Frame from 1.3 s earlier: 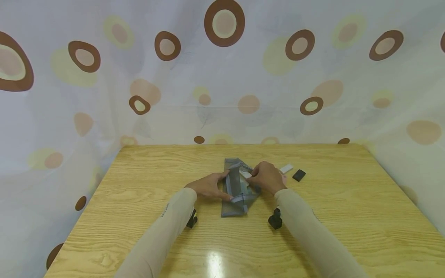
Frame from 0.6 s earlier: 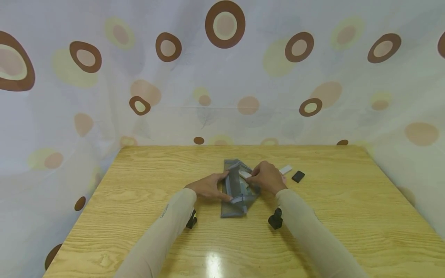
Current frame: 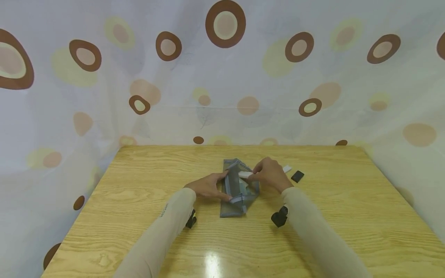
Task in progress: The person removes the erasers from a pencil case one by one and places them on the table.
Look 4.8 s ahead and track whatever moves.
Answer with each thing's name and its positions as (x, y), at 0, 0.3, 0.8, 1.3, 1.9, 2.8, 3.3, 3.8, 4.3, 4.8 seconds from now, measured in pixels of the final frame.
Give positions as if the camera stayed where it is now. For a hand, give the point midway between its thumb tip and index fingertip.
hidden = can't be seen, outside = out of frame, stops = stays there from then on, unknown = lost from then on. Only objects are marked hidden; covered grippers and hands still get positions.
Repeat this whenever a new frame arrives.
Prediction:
long white eraser: (245, 175) (248, 173) (262, 167) (276, 166) (289, 174) (294, 184) stops
right hand: (254, 176) (258, 174) (272, 168) (285, 169) (297, 176) (303, 186) (304, 189) stops

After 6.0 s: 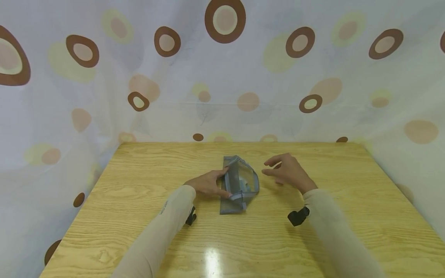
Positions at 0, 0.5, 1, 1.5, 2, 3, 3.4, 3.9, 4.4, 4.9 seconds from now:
gray eraser: (243, 185) (243, 185) (243, 185) (243, 184) (243, 185) (243, 186) (245, 185) (250, 179) (266, 174) (284, 169)
right hand: (267, 167) (254, 175) (247, 182) (247, 183) (248, 184) (248, 185) (250, 184) (254, 178) (269, 173) (288, 170)

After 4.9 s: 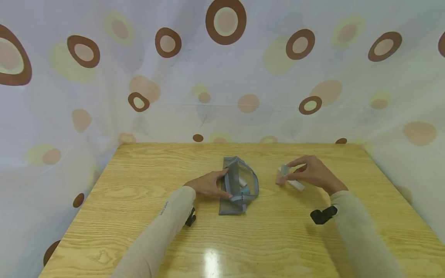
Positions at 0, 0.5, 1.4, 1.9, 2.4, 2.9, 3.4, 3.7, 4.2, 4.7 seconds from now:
gray eraser: (284, 170) (299, 174) (312, 181) stops
right hand: (288, 171) (302, 172) (313, 180) (313, 181) (314, 182) (314, 183) (314, 182) (311, 171) (288, 164) (265, 170)

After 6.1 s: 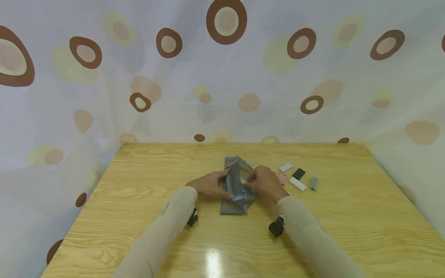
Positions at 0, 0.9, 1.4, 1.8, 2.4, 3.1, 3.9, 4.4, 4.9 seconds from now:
small off-white eraser: (243, 181) (244, 182) (245, 180) (252, 172) (268, 172) (270, 175) stops
right hand: (249, 182) (249, 182) (251, 182) (261, 175) (274, 174) (275, 177) stops

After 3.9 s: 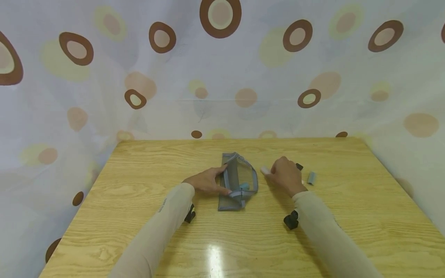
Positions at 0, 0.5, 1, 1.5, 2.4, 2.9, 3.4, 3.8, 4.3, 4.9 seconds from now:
right hand: (272, 174) (272, 175) (273, 176) (257, 170) (251, 185) (251, 186) (253, 188) (254, 182) stops

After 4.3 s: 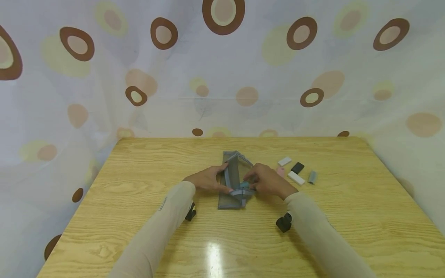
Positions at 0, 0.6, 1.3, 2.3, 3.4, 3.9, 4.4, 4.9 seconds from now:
blue eraser: (245, 185) (246, 184) (256, 177) (281, 178) (283, 185) (282, 186) (282, 186) hidden
right hand: (252, 183) (253, 181) (265, 173) (289, 176) (291, 186) (290, 187) (290, 185) (269, 177)

